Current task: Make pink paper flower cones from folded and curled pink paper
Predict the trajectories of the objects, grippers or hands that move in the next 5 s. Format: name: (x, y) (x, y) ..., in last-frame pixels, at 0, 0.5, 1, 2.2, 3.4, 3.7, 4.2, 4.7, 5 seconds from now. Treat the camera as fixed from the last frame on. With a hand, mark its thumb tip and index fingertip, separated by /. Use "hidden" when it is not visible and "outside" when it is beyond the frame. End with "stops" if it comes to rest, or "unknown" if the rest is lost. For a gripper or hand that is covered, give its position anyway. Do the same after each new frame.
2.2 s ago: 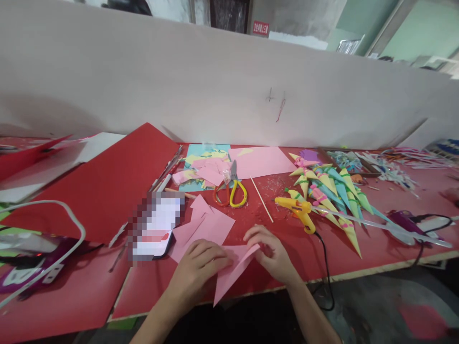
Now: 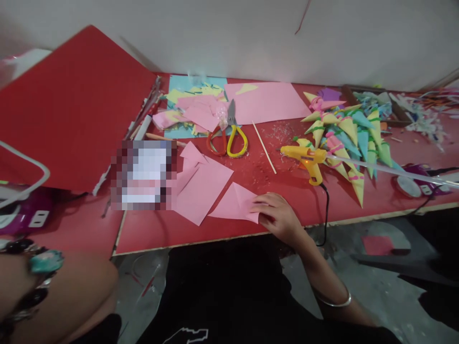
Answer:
right hand: (259, 213)/(249, 215) (260, 214)/(249, 214) (259, 214)/(246, 214) (248, 195)/(258, 206) (243, 203)/(234, 197) (225, 229)/(216, 217) (260, 217)/(250, 206) (275, 212)/(264, 204) (258, 218)/(253, 197)

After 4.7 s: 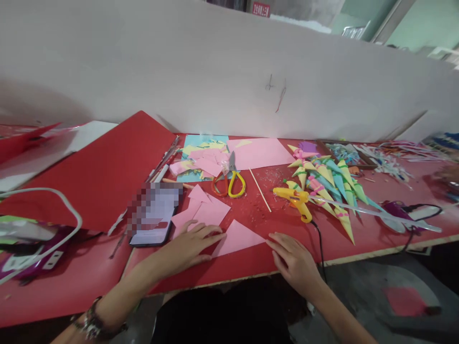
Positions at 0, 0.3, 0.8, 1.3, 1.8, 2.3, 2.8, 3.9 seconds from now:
folded pink paper piece: (237, 239) (237, 239) (240, 249) (238, 235) (239, 226) (234, 224) (232, 220) (231, 190)
left hand: (211, 251)/(226, 237) (211, 264)/(227, 236) (243, 280)/(243, 270) (233, 226)/(229, 234) (197, 201)/(199, 206) (228, 211)/(218, 226) (225, 204)/(220, 211) (213, 193)/(212, 199)
right hand: (276, 250)/(265, 242) (260, 256)/(255, 234) (245, 273)/(245, 275) (239, 227)/(241, 239) (253, 213)/(256, 226) (242, 212)/(239, 218) (244, 210)/(237, 202) (238, 185)/(229, 184)

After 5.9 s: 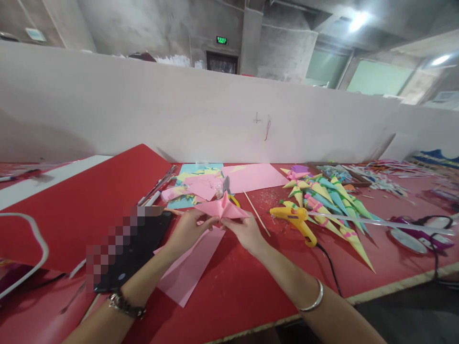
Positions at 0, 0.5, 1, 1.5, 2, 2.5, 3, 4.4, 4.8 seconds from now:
folded pink paper piece: (223, 208) (222, 216) (216, 212) (215, 212) (214, 214) (213, 216) (216, 221) (219, 216) (220, 219)
left hand: (220, 218)/(212, 231) (220, 228)/(224, 220) (219, 215)/(213, 230) (221, 216)/(214, 231) (218, 214)/(213, 225) (218, 214)/(213, 224) (219, 219)/(206, 232) (212, 211)/(204, 226) (213, 214)/(204, 229)
right hand: (219, 218)/(219, 220) (218, 225)/(217, 224) (222, 218)/(219, 217) (227, 213)/(232, 209) (223, 214)/(223, 219) (227, 209)/(221, 225) (219, 221)/(222, 233) (215, 231)/(220, 200) (220, 222)/(218, 221)

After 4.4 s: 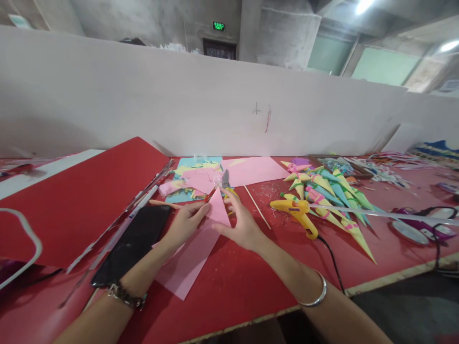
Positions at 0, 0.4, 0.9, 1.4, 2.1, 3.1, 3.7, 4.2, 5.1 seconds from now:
left hand: (211, 205)/(202, 220) (212, 208)/(202, 223) (221, 212)/(210, 229) (220, 211)/(210, 226) (215, 207)/(207, 218) (224, 216)/(216, 229) (223, 214)/(216, 227) (219, 212)/(210, 223) (219, 209)/(213, 219)
right hand: (214, 225)/(218, 194) (219, 216)/(216, 215) (224, 210)/(228, 201) (221, 209)/(224, 219) (231, 211)/(216, 199) (226, 209)/(230, 212) (221, 211)/(221, 209) (221, 213)/(221, 221) (214, 215)/(213, 224)

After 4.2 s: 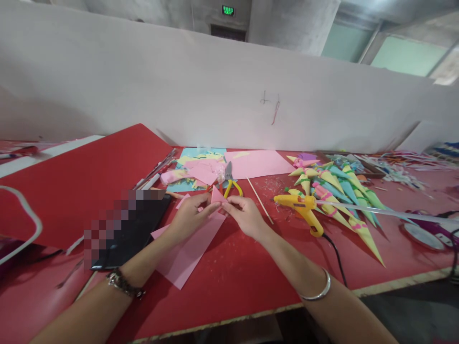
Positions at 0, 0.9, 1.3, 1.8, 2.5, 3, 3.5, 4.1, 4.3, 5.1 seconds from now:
folded pink paper piece: (217, 199) (217, 203) (214, 202) (212, 204) (210, 204) (226, 189) (226, 201) stops
pink rectangular paper sheet: (186, 253) (186, 253) (186, 253) (186, 253) (186, 253) (186, 253) (200, 247) (209, 271) (205, 270) (223, 276)
left hand: (219, 202)/(210, 213) (219, 200)/(213, 210) (215, 195)/(208, 204) (210, 192)/(205, 199) (206, 187)/(202, 200) (204, 214)/(206, 198) (208, 313)/(212, 263) (180, 261)/(197, 246) (177, 257)/(189, 239) (197, 286)/(219, 253)
right hand: (221, 204)/(221, 212) (214, 205)/(213, 215) (213, 208)/(219, 218) (213, 210)/(218, 220) (208, 211)/(212, 224) (224, 196)/(225, 211) (226, 195)/(231, 216) (209, 340)/(211, 276) (194, 338)/(197, 280) (245, 294)/(236, 296)

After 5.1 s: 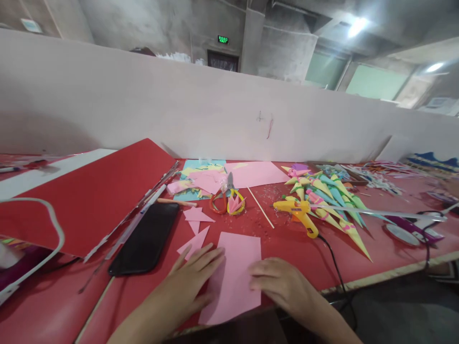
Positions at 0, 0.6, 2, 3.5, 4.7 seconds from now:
pink rectangular paper sheet: (235, 274) (244, 275) (236, 267) (236, 265) (241, 258)
left hand: (208, 289)/(227, 257) (231, 298)/(233, 249) (236, 292)/(230, 242) (228, 311)/(236, 262) (220, 314)/(233, 262)
right hand: (255, 289)/(246, 294) (257, 272)/(259, 277) (235, 255)/(243, 257) (237, 250)/(241, 256) (270, 272)/(258, 260)

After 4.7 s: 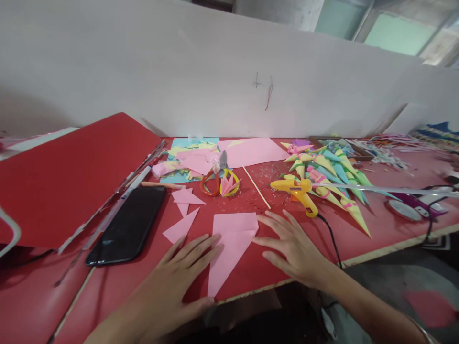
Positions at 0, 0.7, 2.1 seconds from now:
pink rectangular paper sheet: (231, 244) (233, 239) (239, 252)
left hand: (210, 298)/(222, 248) (230, 306)/(240, 255) (222, 271)/(220, 270)
right hand: (262, 255)/(250, 243) (235, 304)/(237, 260) (242, 266)/(249, 271)

